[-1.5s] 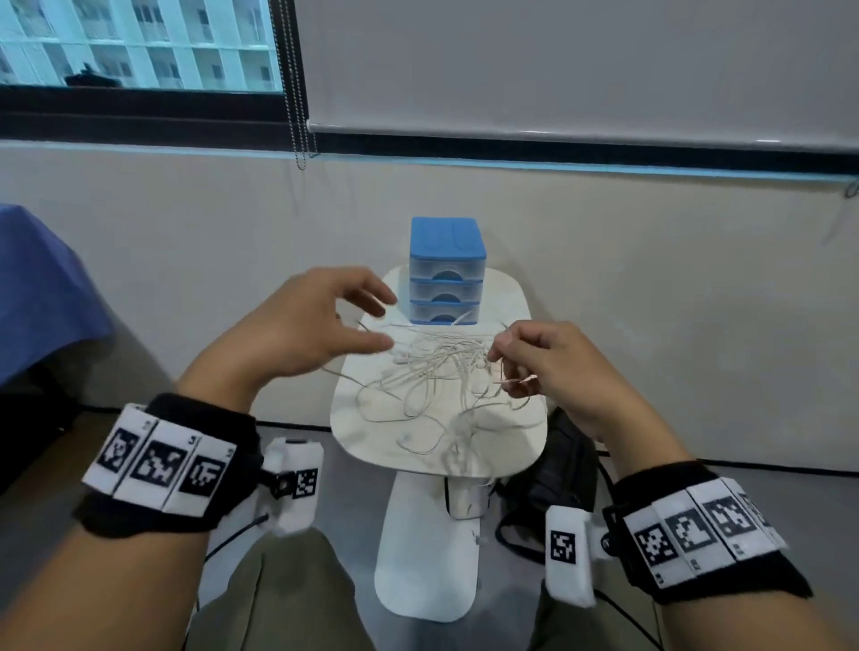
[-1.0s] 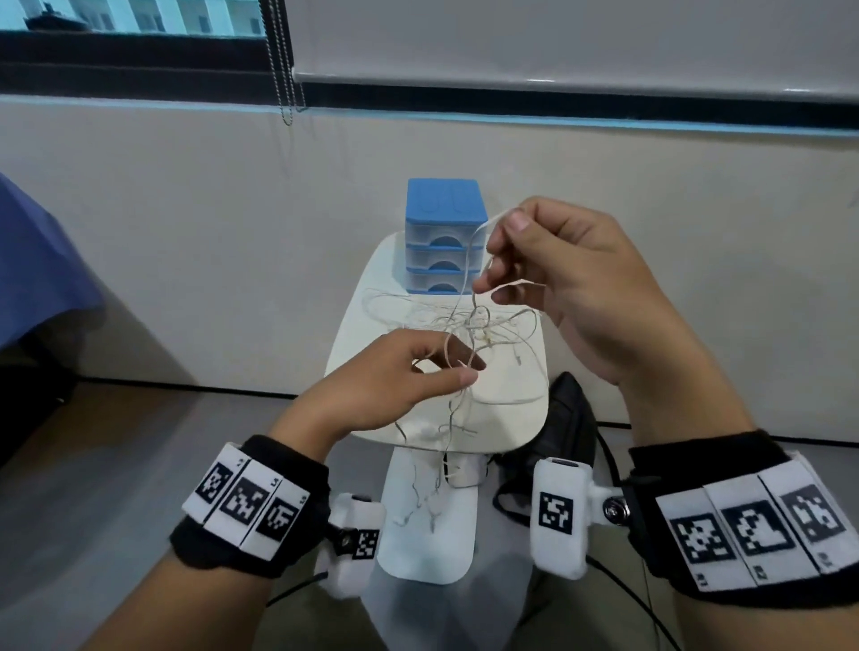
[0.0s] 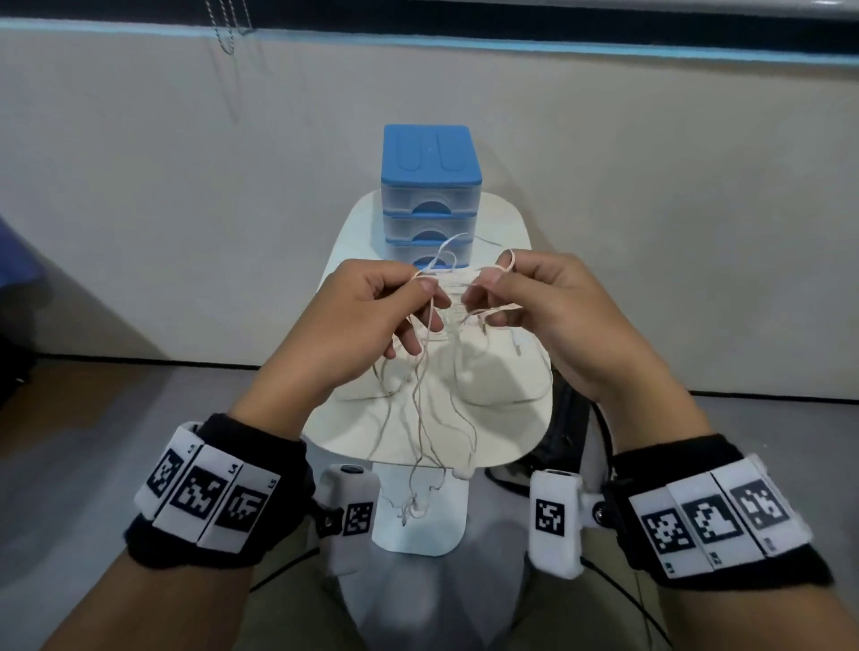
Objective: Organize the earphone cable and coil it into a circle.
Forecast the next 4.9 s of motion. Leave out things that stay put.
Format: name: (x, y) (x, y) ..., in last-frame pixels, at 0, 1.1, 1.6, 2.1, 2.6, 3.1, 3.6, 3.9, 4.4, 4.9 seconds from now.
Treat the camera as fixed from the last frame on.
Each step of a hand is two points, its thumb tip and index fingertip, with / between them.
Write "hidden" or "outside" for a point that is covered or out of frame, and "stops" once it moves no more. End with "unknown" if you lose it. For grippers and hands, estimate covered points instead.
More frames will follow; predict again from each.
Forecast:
white earphones with thin cable: (440, 289) (429, 343) (466, 398) (486, 401) (456, 365) (444, 340) (464, 351) (457, 344) (455, 350) (426, 331)
left hand: (423, 282)/(442, 309) (413, 291)/(445, 328) (396, 480)/(440, 446) (474, 408)/(461, 401) (445, 358)/(441, 370) (405, 325)/(410, 338) (382, 286)/(372, 297) (440, 327)/(453, 303) (463, 370)/(468, 387) (358, 266)/(404, 296)
right hand: (479, 276)/(484, 304) (534, 346)/(526, 362) (502, 364)/(489, 382) (488, 362)/(480, 384) (478, 344)/(464, 331) (466, 338)/(471, 342) (498, 296)/(532, 322) (489, 309)/(543, 312) (513, 309)/(569, 311) (579, 264)/(604, 291)

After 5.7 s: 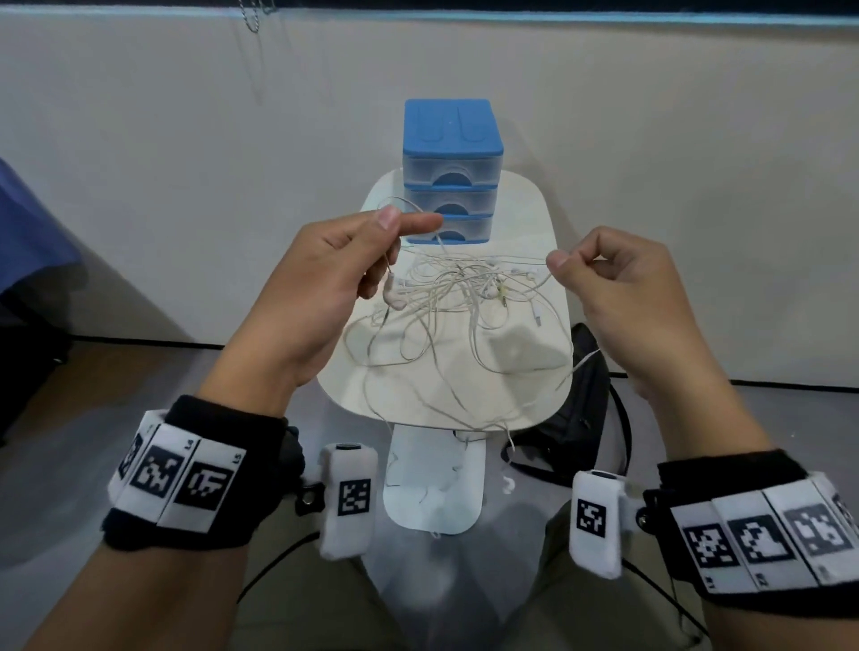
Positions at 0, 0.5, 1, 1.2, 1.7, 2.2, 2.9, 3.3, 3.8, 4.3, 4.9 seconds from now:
white earphones with thin cable: (463, 295) (478, 298) (473, 245) (461, 253) (462, 288) (452, 279) (529, 278) (529, 372) (469, 333) (418, 338) (467, 318)
left hand: (391, 208)/(432, 222) (405, 243)/(434, 262) (453, 356)/(457, 325) (523, 333)/(540, 319) (452, 202)/(466, 241) (421, 60)/(464, 85) (524, 355)/(549, 379) (496, 360)/(469, 410) (485, 249)/(482, 290) (405, 237)/(427, 270) (452, 298)/(452, 306)
right hand: (553, 253)/(574, 284) (590, 220)/(603, 254) (512, 220)/(519, 242) (490, 159)/(497, 177) (490, 301)/(482, 239) (447, 368)/(418, 336) (632, 46)/(556, 99) (674, 277)/(649, 287) (567, 373)/(575, 398) (436, 353)/(445, 400) (495, 267)/(482, 290)

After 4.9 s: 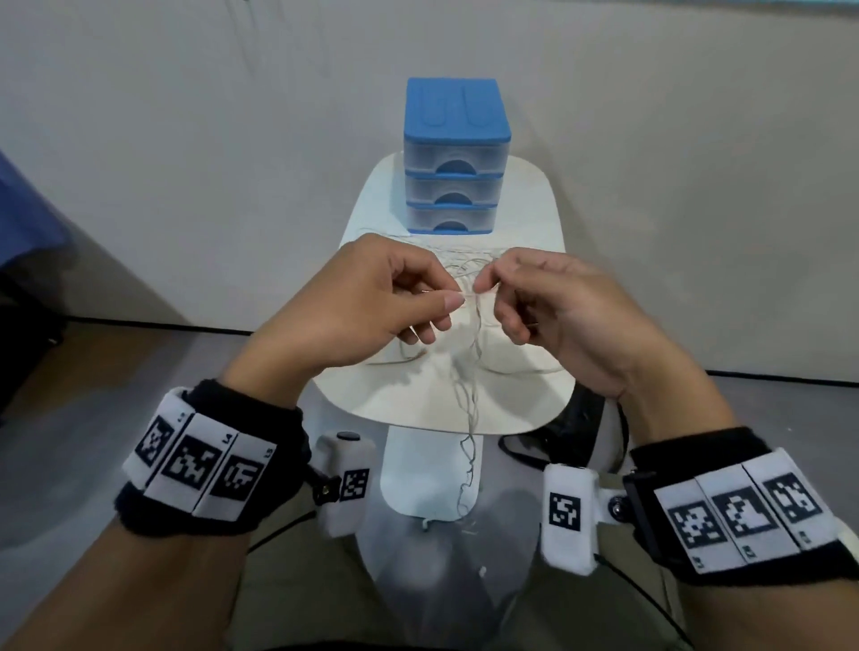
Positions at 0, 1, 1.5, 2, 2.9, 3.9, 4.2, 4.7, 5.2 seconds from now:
white earphones with thin cable: (470, 322) (445, 248) (476, 269) (509, 250) (475, 323) (521, 297) (524, 316) (451, 325) (488, 271)
left hand: (454, 300)/(453, 309) (461, 189)/(486, 212) (493, 241)/(510, 310) (511, 240)/(518, 322) (499, 279)/(504, 337) (444, 309)/(426, 359) (431, 338)/(434, 386) (451, 315)/(451, 360) (430, 334)/(409, 377)
right hand: (500, 269)/(486, 293) (447, 151)/(417, 158) (629, 113)/(594, 133) (695, 295)/(670, 296) (509, 284)/(504, 319) (648, 285)/(640, 313) (705, 262)/(691, 290) (465, 303)/(470, 336) (608, 122)/(601, 178)

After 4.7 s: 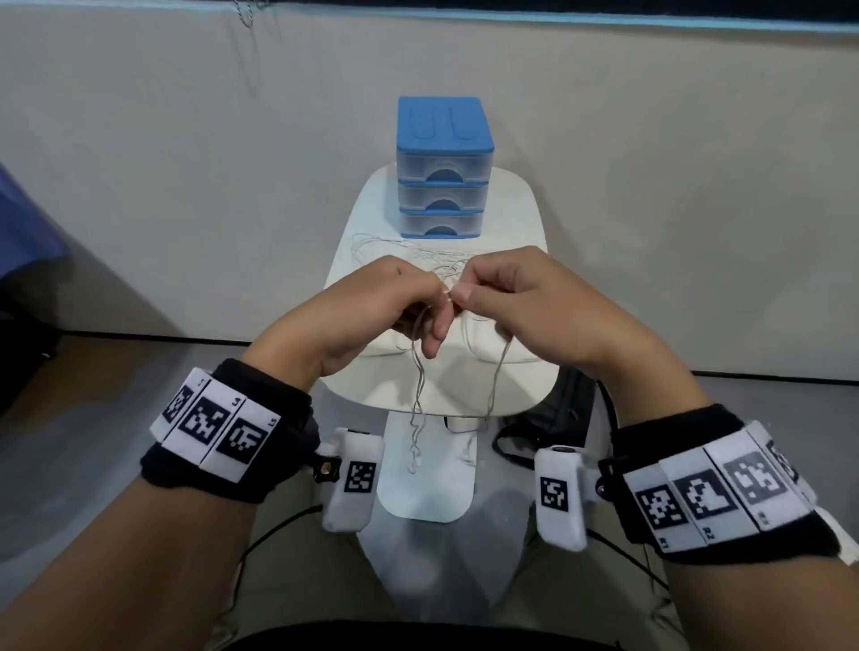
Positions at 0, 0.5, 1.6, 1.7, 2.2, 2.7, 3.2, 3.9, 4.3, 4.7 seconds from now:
white earphones with thin cable: (443, 309) (474, 255) (438, 306) (428, 300) (413, 286) (451, 285) (440, 280) (435, 273) (417, 239) (442, 243)
left hand: (443, 299)/(444, 339) (425, 315)/(407, 352) (401, 320)/(376, 330) (395, 307)/(363, 337) (392, 241)/(413, 267) (440, 257)/(475, 289) (446, 220)/(484, 221) (442, 225)/(479, 256) (417, 177)/(459, 178) (440, 213)/(471, 258)
right hand: (455, 290)/(460, 318) (568, 127)/(565, 173) (459, 308)/(489, 339) (460, 300)/(503, 312) (425, 293)/(439, 327) (472, 241)/(494, 278) (449, 304)/(480, 347) (469, 241)/(491, 286) (443, 287)/(465, 320) (486, 177)/(506, 215)

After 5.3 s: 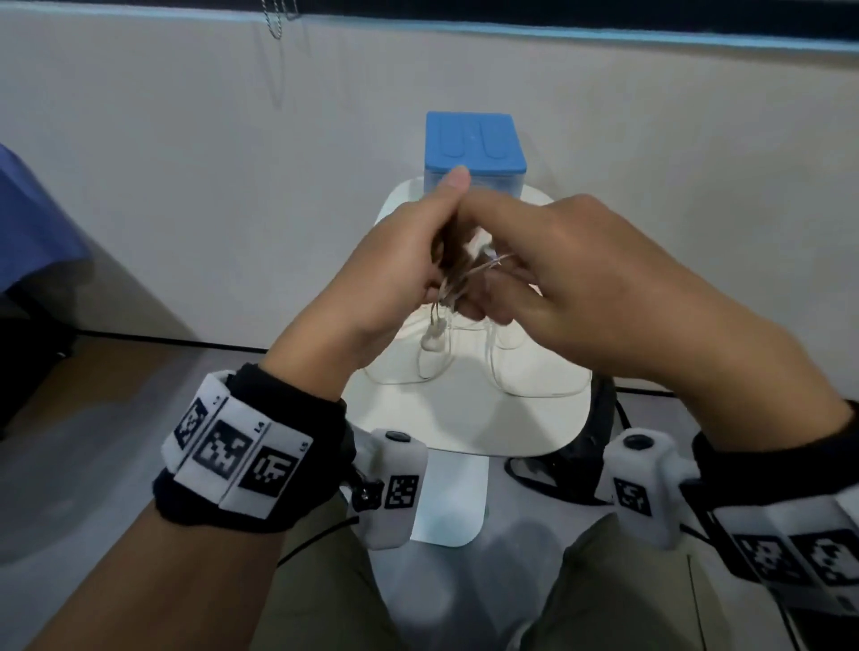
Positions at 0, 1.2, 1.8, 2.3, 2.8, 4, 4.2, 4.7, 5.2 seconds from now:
white earphones with thin cable: (459, 279) (470, 312) (499, 310) (487, 299) (490, 291) (463, 269) (473, 261) (469, 267) (488, 264)
left hand: (464, 193)/(492, 277) (468, 276)/(467, 275) (497, 280)/(501, 283) (482, 266)/(479, 275) (483, 267)/(484, 274) (453, 227)/(453, 248) (461, 225)/(481, 231) (471, 231)/(470, 250) (481, 226)/(478, 250)
right hand: (486, 273)/(459, 260) (487, 292)/(505, 323) (528, 265)/(518, 276) (494, 286)/(505, 252) (493, 286)/(498, 246) (466, 262)/(471, 220) (479, 249)/(475, 207) (512, 236)/(492, 241) (510, 250)/(492, 242)

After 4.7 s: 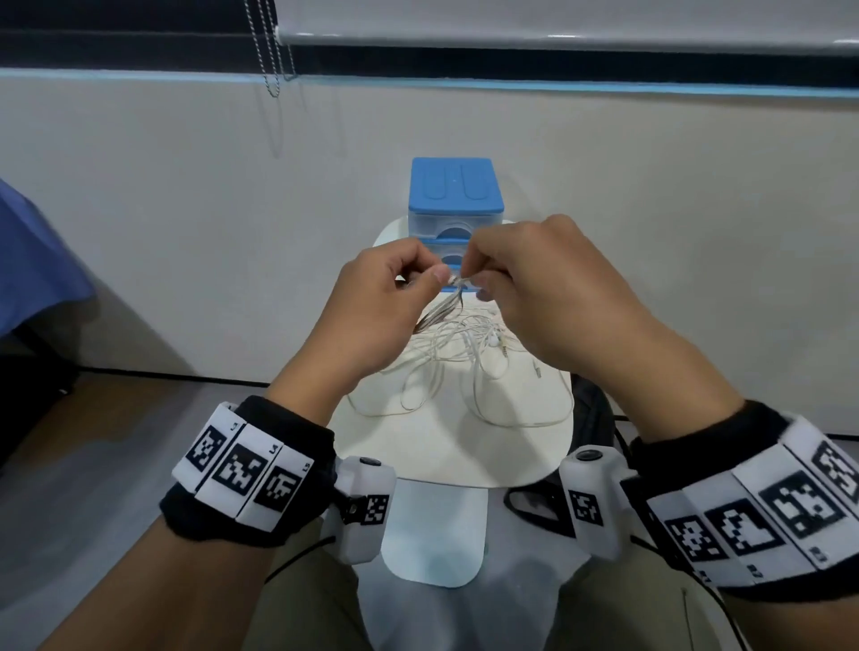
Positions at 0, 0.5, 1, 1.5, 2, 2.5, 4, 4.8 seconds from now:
white earphones with thin cable: (443, 303) (460, 300) (464, 305) (450, 322) (445, 413) stops
white earphones with flat cable: (470, 352) (470, 352) (470, 352) (470, 352) (470, 352) (474, 332) (478, 103) (527, 150)
left hand: (443, 269)/(443, 287) (452, 265)/(451, 287) (463, 268)/(467, 286) (436, 303)/(450, 300) (447, 396)/(449, 387) (435, 364)/(419, 360) (354, 27)/(338, 83) (457, 211)/(474, 227)
right hand: (482, 273)/(463, 279) (481, 286)/(463, 280) (469, 296)/(491, 260) (495, 335)/(462, 304) (463, 419)/(480, 423) (483, 362)/(510, 378) (601, 226)/(600, 234) outside

